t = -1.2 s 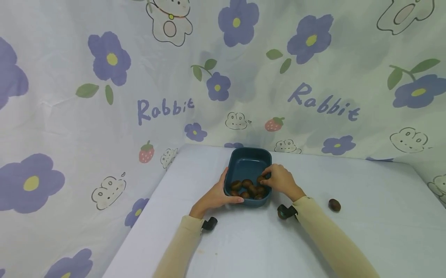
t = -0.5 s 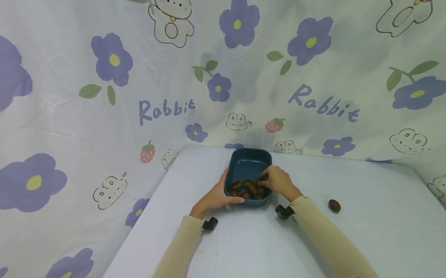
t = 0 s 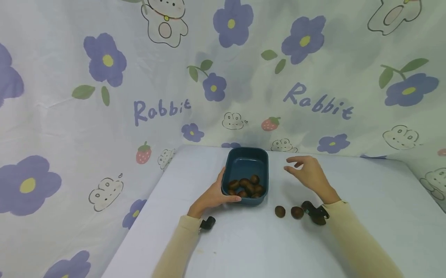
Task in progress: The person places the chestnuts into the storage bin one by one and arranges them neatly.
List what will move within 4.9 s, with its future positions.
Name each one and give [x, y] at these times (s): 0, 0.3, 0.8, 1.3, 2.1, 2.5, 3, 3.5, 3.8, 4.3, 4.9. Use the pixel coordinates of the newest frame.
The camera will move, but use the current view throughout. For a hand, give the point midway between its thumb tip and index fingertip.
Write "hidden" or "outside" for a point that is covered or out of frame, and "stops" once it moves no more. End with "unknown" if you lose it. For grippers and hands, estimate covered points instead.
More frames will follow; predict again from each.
brown chestnut: [330, 202] [330, 202] [330, 202] [330, 202] [331, 202] [329, 198] [322, 189] [301, 179] [286, 176] [267, 174] [248, 178]
right hand: [280, 166] [308, 167] [332, 182] [331, 192] [324, 203] [322, 200] [316, 192] [295, 181] [280, 177] [260, 175] [242, 179]

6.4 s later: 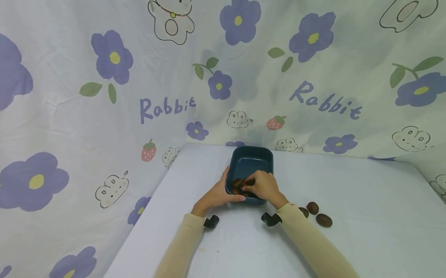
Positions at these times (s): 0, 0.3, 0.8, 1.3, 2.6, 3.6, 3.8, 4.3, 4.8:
brown chestnut: [324, 220] [324, 220] [324, 220] [324, 220] [324, 220] [327, 218] [326, 214] [317, 190] [300, 171]
right hand: [236, 187] [235, 187] [252, 175] [295, 174] [319, 214] [320, 222] [321, 217] [314, 192] [297, 171]

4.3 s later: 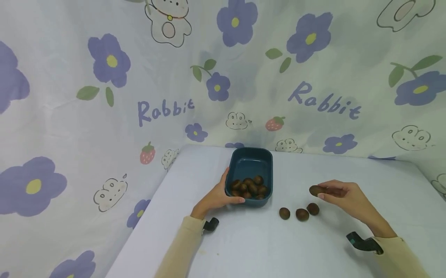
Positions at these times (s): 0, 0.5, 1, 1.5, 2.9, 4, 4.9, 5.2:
brown chestnut: [316, 191] [299, 172] [282, 164] [272, 166] [261, 173] stops
right hand: [313, 192] [296, 172] [279, 164] [267, 166] [254, 174] [253, 175] [282, 171] [300, 180]

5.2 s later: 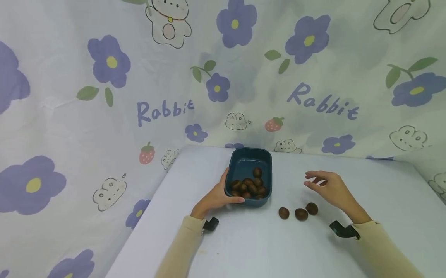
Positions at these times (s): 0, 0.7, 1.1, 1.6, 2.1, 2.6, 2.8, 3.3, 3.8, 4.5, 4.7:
brown chestnut: [312, 208] [312, 208] [312, 208] [312, 207] [310, 197] [302, 185] [298, 179] [287, 172] [280, 167] [268, 166] [265, 169]
right hand: [299, 180] [309, 204] [306, 210] [305, 211] [303, 200] [296, 186] [293, 180] [282, 172] [274, 168] [261, 168] [258, 170]

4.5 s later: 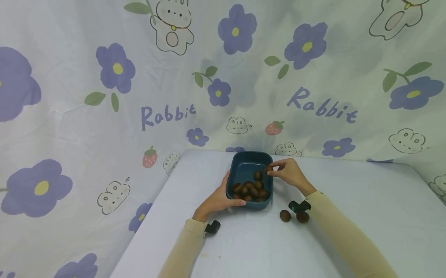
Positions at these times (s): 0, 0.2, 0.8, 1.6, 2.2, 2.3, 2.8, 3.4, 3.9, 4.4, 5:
brown chestnut: [269, 169] [266, 171] [263, 175] stops
right hand: [262, 171] [259, 172] [256, 176] [254, 178] [270, 170] [275, 172] [296, 184] [299, 193] [298, 204] [296, 213] [293, 219]

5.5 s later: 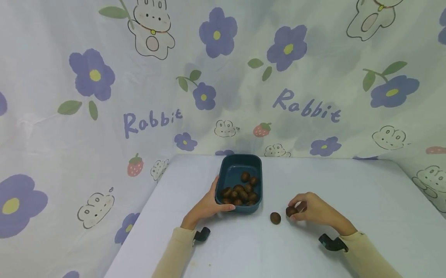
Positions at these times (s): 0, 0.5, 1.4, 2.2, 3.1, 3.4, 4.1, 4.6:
brown chestnut: [292, 212] [288, 197] [252, 178] [238, 174] [233, 178] [232, 176] [232, 181] [228, 185]
right hand: [284, 215] [279, 201] [245, 180] [230, 175] [225, 180] [226, 177] [225, 183] [226, 183]

